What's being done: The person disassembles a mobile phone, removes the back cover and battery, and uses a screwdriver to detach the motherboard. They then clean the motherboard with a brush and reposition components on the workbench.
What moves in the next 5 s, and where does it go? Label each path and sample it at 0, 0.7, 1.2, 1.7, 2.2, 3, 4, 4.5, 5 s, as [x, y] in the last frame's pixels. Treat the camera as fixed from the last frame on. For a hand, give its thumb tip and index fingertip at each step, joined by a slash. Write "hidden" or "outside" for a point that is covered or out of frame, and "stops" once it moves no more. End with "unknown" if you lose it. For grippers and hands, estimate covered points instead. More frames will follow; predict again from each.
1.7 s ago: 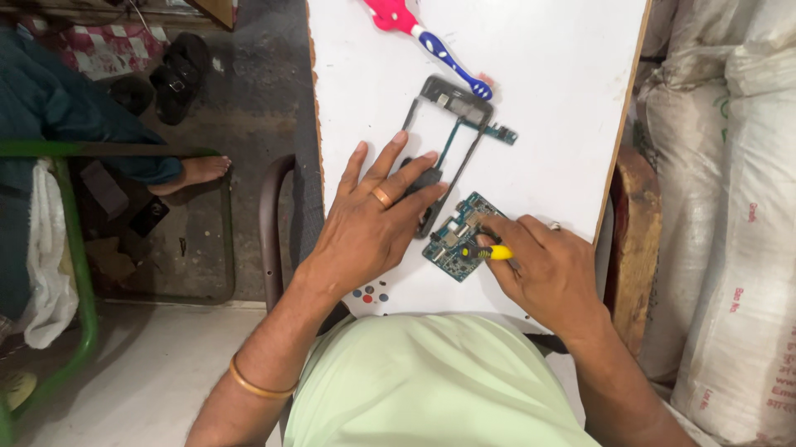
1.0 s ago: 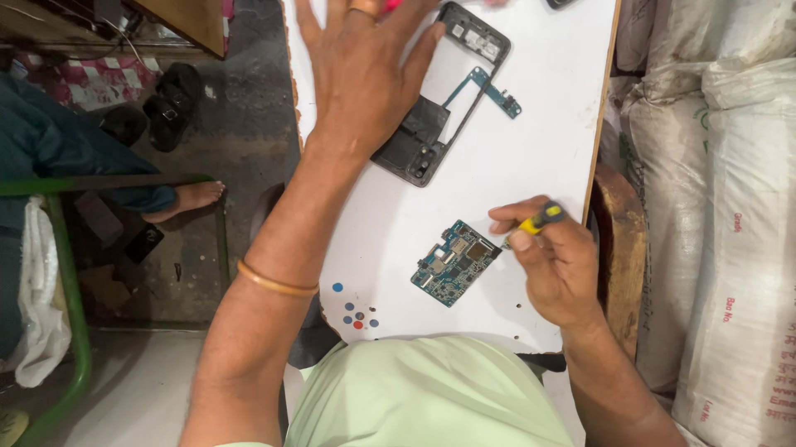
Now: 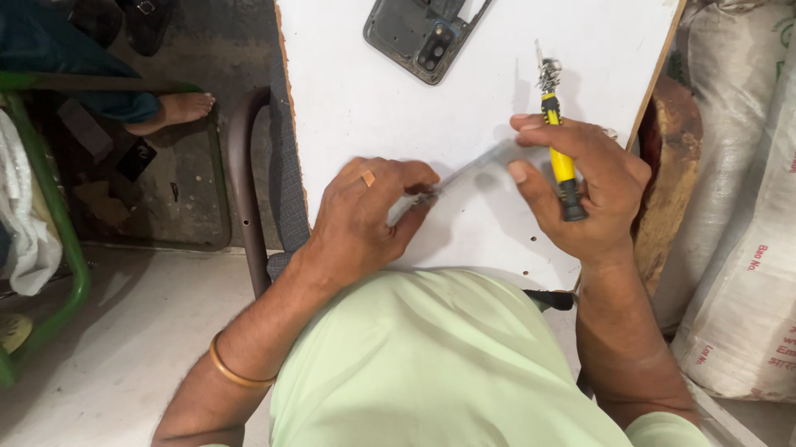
blue phone motherboard: [470, 168] [449, 163] [457, 162] [603, 66] [554, 129] [558, 124] [482, 184] [478, 172] [476, 171]
yellow and black screwdriver: [557, 139] [535, 157] [548, 163] [685, 110] [633, 149] [625, 151] [557, 149] [553, 140] [551, 141]
left hand: [424, 205]/[427, 182] [398, 177]/[405, 191] [407, 172]/[401, 156] [321, 165]/[328, 140] [299, 153]/[319, 133] [285, 144]/[321, 132] [470, 234]/[449, 105] [468, 214]/[438, 107] [468, 214]/[439, 102]
right hand: [515, 159]/[529, 129] [495, 181]/[505, 158] [506, 173]/[525, 163] [637, 120]/[670, 109] [601, 146]/[624, 134] [592, 149]/[614, 138] [540, 169]/[535, 138] [533, 167]/[525, 122] [529, 170]/[527, 121]

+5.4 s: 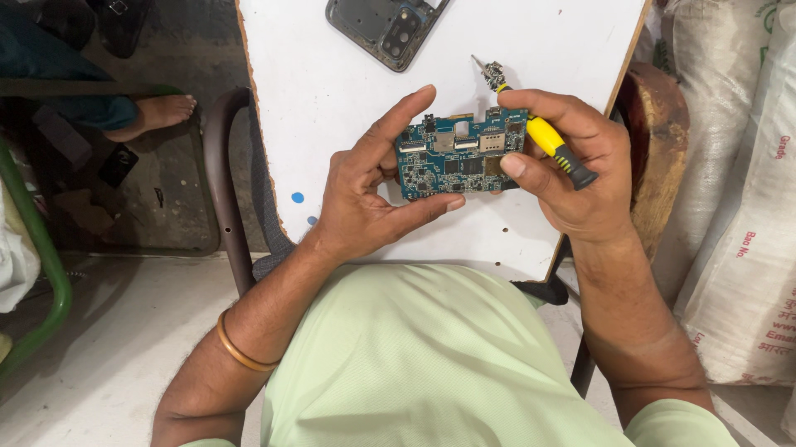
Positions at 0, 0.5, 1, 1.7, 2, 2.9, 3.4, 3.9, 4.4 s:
blue phone motherboard: [461, 154] [462, 154] [460, 153] [473, 138] [470, 136] [461, 147] [441, 154] [419, 150] [428, 145]
yellow and black screwdriver: [536, 124] [535, 124] [535, 124] [552, 113] [551, 110] [536, 120] [527, 119] [529, 122] [534, 126]
left hand: [458, 203]/[426, 92] [457, 204]/[424, 93] [458, 205]/[425, 92] [382, 169]/[332, 97] [302, 150]/[250, 100] [433, 202]/[403, 108] [429, 205]/[401, 110] [385, 200]/[345, 127] [285, 158]/[227, 110]
right hand: [507, 161]/[512, 108] [508, 159]/[511, 106] [507, 159]/[508, 102] [527, 145]/[525, 86] [524, 143]/[522, 83] [513, 146]/[503, 96] [508, 148]/[497, 101] [504, 157]/[493, 104] [511, 155]/[499, 104]

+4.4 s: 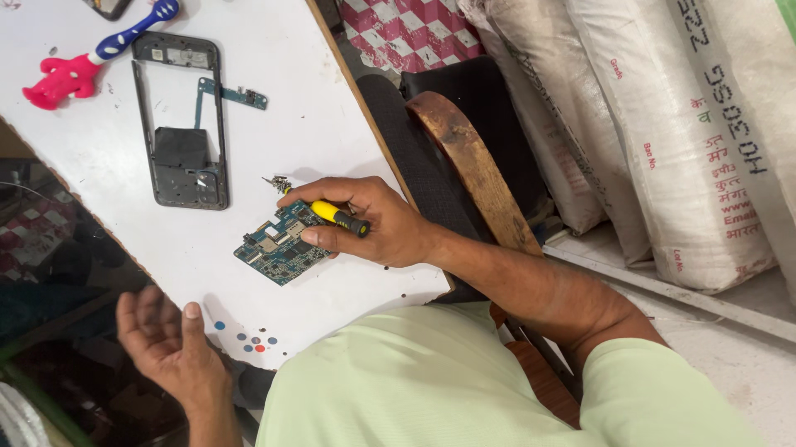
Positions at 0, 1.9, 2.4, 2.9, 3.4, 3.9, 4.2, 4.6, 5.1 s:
blue phone motherboard: [287, 243] [302, 231] [302, 231] [302, 231] [308, 243] [313, 238] [313, 236] [312, 233] [300, 231]
yellow and black screwdriver: [317, 206] hidden [609, 85] [368, 191] [310, 217] [323, 216] [321, 216] [321, 212] [330, 181]
left hand: [195, 308]/[139, 297] [176, 327]/[208, 274] [153, 327]/[206, 282] [180, 341]/[243, 290] [196, 329]/[166, 303] [314, 279]/[265, 244] [315, 279]/[266, 244] [314, 277]/[268, 242] [293, 281]/[236, 243]

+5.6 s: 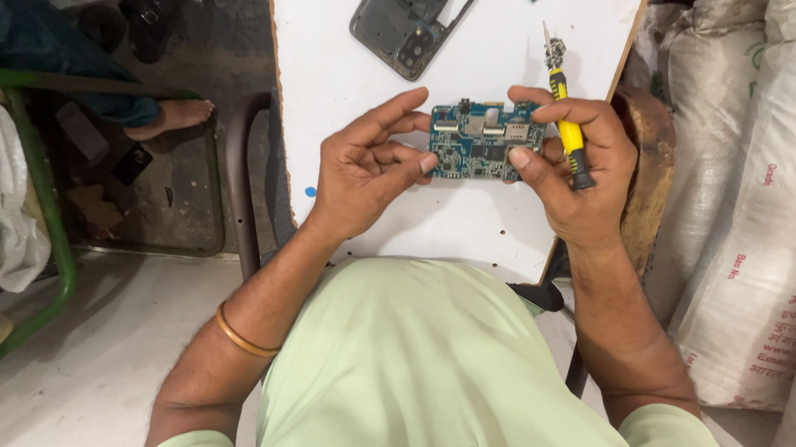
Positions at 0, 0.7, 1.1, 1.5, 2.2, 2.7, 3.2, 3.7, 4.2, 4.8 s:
blue phone motherboard: [485, 142] [457, 87] [456, 107] [460, 128] stops
yellow and black screwdriver: [565, 115] [557, 125] [531, 156] [550, 163] [503, 192] [513, 178] [518, 175] [512, 174] [510, 174] [503, 162]
left hand: [428, 158]/[421, 92] [423, 131]/[388, 48] [429, 136]/[396, 56] [467, 181]/[461, 111] [461, 173]/[470, 138] [466, 183]/[469, 147] [469, 190]/[464, 154] [457, 172]/[460, 139] [467, 186]/[459, 156] [455, 156]/[442, 154]
right hand: [519, 149]/[544, 122] [517, 146]/[529, 118] [513, 180]/[507, 138] [614, 158]/[538, 154] [510, 218]/[495, 185] [561, 184]/[509, 165] [561, 183]/[523, 171] [548, 189]/[518, 164] [556, 172]/[518, 161] [541, 170]/[510, 152]

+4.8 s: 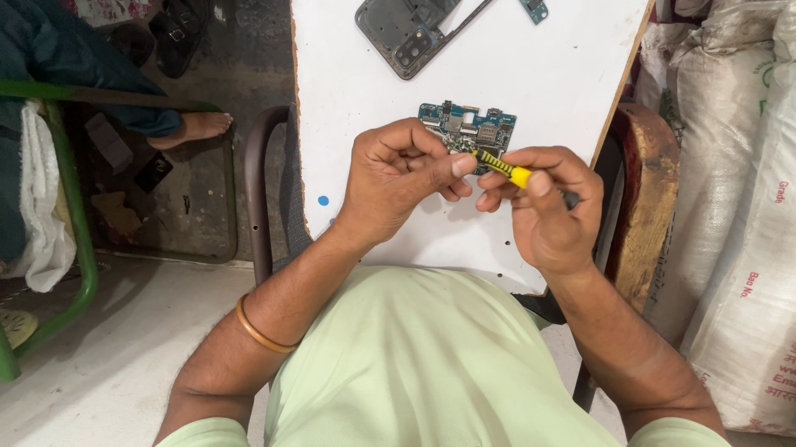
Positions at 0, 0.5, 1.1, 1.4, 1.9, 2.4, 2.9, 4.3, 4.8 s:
yellow and black screwdriver: [507, 170] [502, 171] [501, 171] [514, 162] [508, 162] [541, 133] [502, 157] [544, 130] [527, 135]
left hand: [461, 164]/[448, 161] [450, 157]/[436, 150] [452, 157]/[438, 149] [446, 155]/[433, 156] [450, 149]/[450, 136] [399, 122]/[408, 143] [475, 181]/[471, 186] [465, 180]/[468, 166] [420, 135]/[432, 129]
right hand: [545, 178]/[515, 160] [520, 189]/[511, 164] [507, 192]/[509, 165] [522, 180]/[522, 155] [518, 179]/[517, 153] [564, 150]/[551, 139] [487, 190]/[493, 169] [527, 158]/[523, 144] [511, 163]/[515, 147]

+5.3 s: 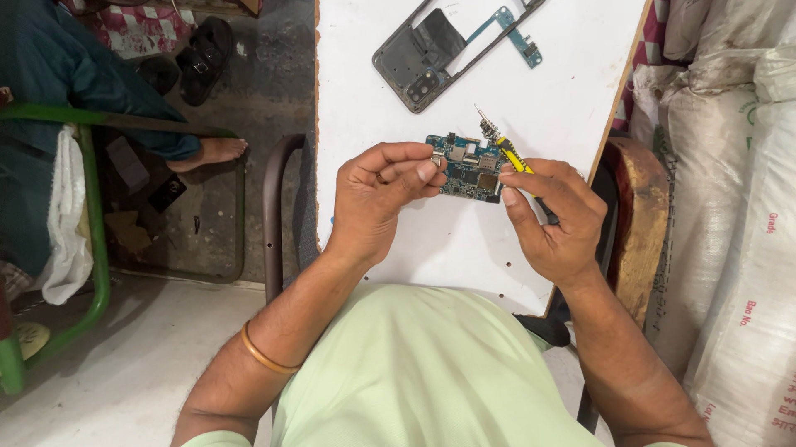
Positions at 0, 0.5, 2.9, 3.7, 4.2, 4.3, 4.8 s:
yellow and black screwdriver: [516, 165] [511, 164] [481, 190] stops
black phone frame: [455, 32] [455, 32] [496, 49] [487, 61] [479, 70] [479, 70] [471, 62]
left hand: [427, 169]/[430, 152] [429, 170]/[426, 157] [101, 268]/outside [435, 151]/[454, 124] [448, 174]/[455, 135] [448, 173]/[455, 134] [449, 167]/[452, 135]
right hand: [507, 190]/[509, 176] [497, 193]/[501, 180] [525, 63]/[537, 50] [537, 95]/[546, 85] [512, 125]/[522, 111] [511, 124]/[521, 110] [508, 124]/[515, 110]

